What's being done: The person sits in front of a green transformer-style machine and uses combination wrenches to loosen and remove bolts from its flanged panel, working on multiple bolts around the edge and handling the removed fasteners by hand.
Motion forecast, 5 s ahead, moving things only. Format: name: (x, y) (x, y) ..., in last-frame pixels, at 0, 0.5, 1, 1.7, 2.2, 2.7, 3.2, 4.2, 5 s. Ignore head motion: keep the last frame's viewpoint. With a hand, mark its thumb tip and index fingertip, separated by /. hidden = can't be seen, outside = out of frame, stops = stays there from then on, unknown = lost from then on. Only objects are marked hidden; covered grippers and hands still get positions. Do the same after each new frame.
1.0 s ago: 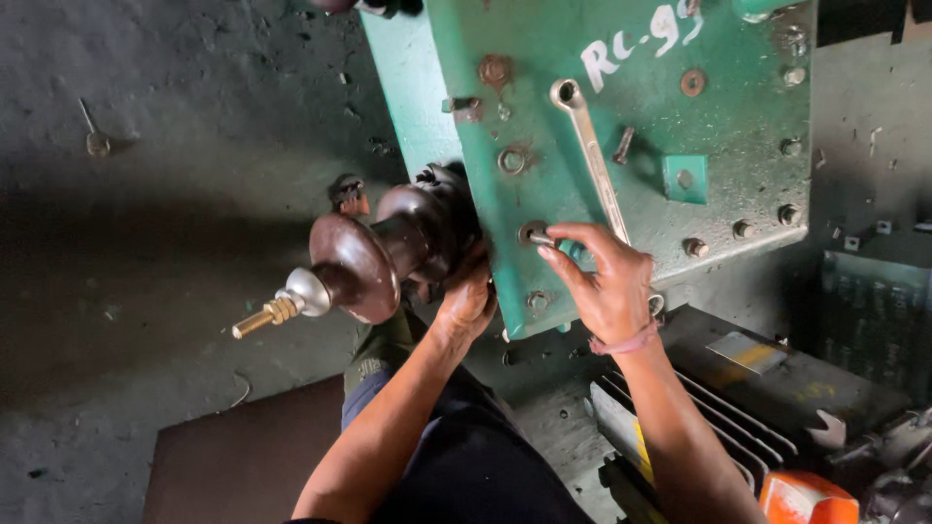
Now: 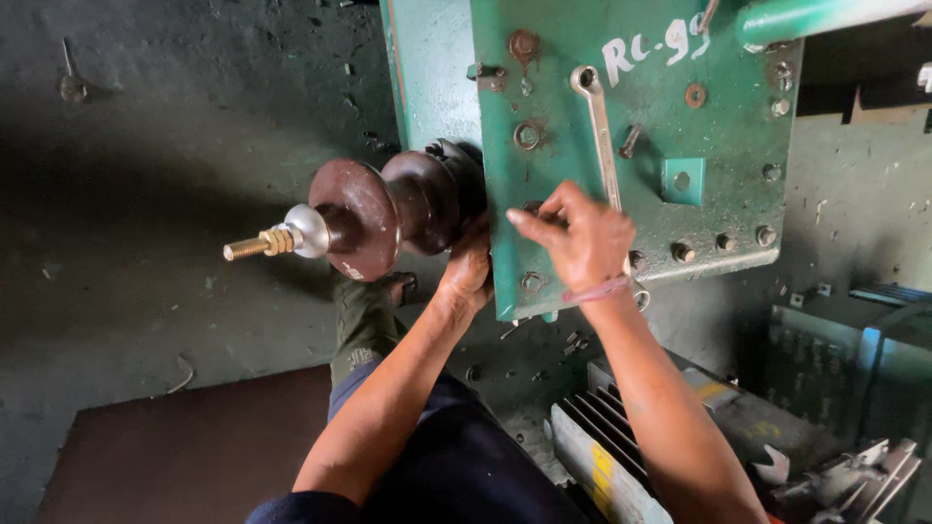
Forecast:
left hand: (508, 226)/(520, 213) (500, 216)/(517, 212) (497, 226)/(507, 217) (465, 229)/(481, 222) (512, 208)/(522, 210) (516, 195)/(530, 205) (497, 163)/(512, 168) (490, 161)/(502, 158) (491, 212)/(511, 212)
right hand: (518, 213)/(554, 217) (553, 112)/(571, 113) (537, 115)/(553, 114) (533, 124)/(544, 122) (629, 143)/(635, 156) (532, 175)/(551, 186) (537, 150)/(552, 161) (326, 198)/(353, 190) (528, 188)/(550, 188)

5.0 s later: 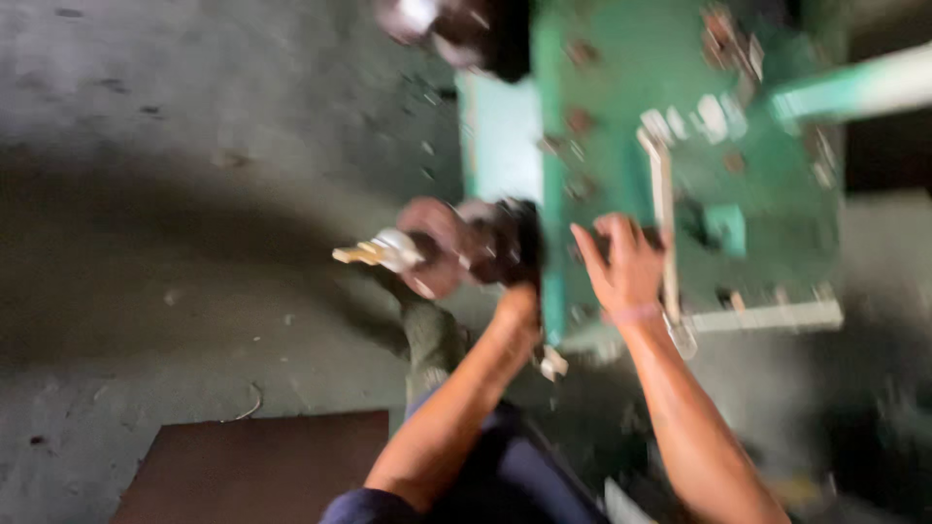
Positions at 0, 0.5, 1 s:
open-ended steel wrench: (553, 362) (518, 348) (533, 310)
left hand: (548, 270)/(567, 272) (498, 304)/(520, 314) (529, 260)/(539, 258)
right hand: (582, 244)/(603, 246) (505, 382)/(503, 397) (511, 314)/(499, 324)

